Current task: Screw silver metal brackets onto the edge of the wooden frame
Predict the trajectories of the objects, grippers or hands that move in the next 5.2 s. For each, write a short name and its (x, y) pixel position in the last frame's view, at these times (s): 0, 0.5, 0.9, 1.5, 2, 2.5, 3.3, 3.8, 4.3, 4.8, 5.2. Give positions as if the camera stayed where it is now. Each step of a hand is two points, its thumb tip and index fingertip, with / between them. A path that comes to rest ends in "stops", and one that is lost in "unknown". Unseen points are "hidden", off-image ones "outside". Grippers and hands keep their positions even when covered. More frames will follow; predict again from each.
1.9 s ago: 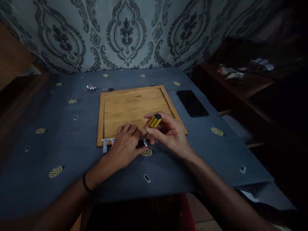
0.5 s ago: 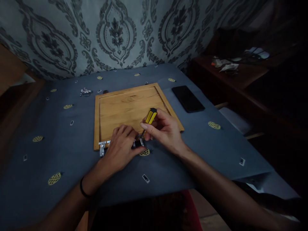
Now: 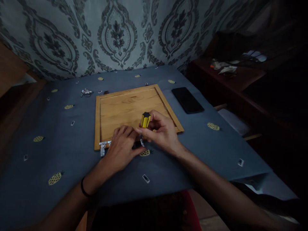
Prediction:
yellow and black screwdriver: (145, 123) (155, 116) (155, 116) (150, 119) (150, 122) (157, 117) (151, 118) (169, 110) (156, 116) (151, 119) (149, 125)
right hand: (134, 130)/(147, 127) (143, 121)/(149, 119) (143, 120)/(149, 120) (143, 124)/(140, 120) (137, 129)/(149, 126) (143, 120)/(153, 122) (144, 126)/(142, 121) (158, 107)/(163, 111) (142, 120)/(152, 121) (140, 128)/(145, 123) (135, 133)/(146, 132)

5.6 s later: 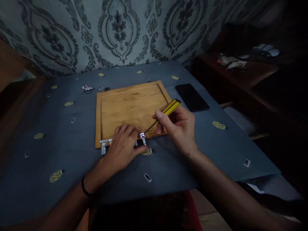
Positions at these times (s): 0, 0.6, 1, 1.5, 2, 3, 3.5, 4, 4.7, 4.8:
yellow and black screwdriver: (166, 112) (157, 117) (153, 122) (153, 121) (155, 122) (146, 129) (159, 118) (154, 121) (152, 128) (165, 117)
right hand: (153, 111)/(159, 117) (142, 122)/(150, 123) (143, 128)/(146, 125) (148, 122)/(149, 115) (148, 123)/(153, 120) (131, 135)/(142, 132) (150, 116)/(156, 121) (142, 122)/(149, 124) (141, 127)/(146, 127) (162, 113)/(161, 119)

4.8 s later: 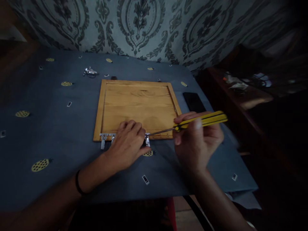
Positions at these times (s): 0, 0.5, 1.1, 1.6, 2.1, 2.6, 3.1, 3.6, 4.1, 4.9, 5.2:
yellow and black screwdriver: (192, 123) (179, 124) (174, 126) (171, 128) (187, 122) (175, 125) (173, 127) (169, 132) (183, 123) (173, 127) (173, 127)
right hand: (190, 118)/(183, 124) (171, 120)/(171, 125) (160, 125)/(162, 126) (159, 131)/(159, 127) (183, 119)/(181, 123) (164, 123)/(167, 126) (159, 127)/(163, 127) (152, 133)/(159, 133) (173, 121)/(177, 128) (158, 127)/(163, 128) (158, 128)/(162, 129)

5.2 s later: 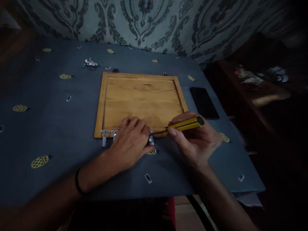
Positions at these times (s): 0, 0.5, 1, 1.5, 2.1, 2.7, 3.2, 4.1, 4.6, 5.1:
yellow and black screwdriver: (182, 126) (178, 128) (204, 119) (183, 123) (181, 127) (178, 130) (186, 124) (180, 127) (194, 129) (185, 124)
right hand: (165, 126)/(169, 127) (167, 133)/(164, 133) (196, 116)/(189, 119) (168, 123)/(172, 126) (163, 131)/(167, 130) (155, 130)/(164, 132) (171, 123)/(172, 127) (164, 133)/(163, 132) (174, 127)/(174, 130) (168, 126)/(168, 127)

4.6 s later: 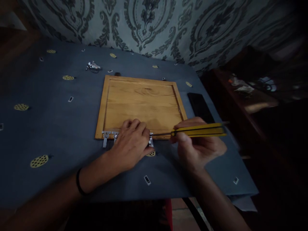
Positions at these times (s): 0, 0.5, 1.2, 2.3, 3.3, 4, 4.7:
yellow and black screwdriver: (193, 132) (184, 127) (178, 131) (187, 124) (182, 125) (185, 124) (181, 127)
left hand: (152, 148)/(146, 137) (153, 148)/(146, 136) (153, 147)/(146, 136) (152, 149)/(147, 137) (149, 146)/(150, 133) stops
right hand: (174, 130)/(174, 132) (168, 128)/(168, 130) (162, 133)/(162, 136) (171, 123)/(176, 132) (172, 125)/(177, 134) (179, 125)/(184, 137) (174, 129)/(182, 137)

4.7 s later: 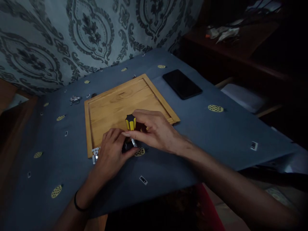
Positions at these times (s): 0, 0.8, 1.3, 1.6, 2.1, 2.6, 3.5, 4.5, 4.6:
yellow and black screwdriver: (131, 124) (129, 128) (144, 109) (133, 118) (131, 121) (130, 123) (133, 118) (128, 126) (129, 126)
right hand: (123, 129)/(137, 132) (119, 135)/(136, 135) (130, 113)/(145, 120) (125, 122)/(143, 128) (123, 126)/(139, 130) (124, 128)/(139, 133) (126, 123)/(139, 128) (122, 131)/(140, 134) (122, 131)/(139, 134)

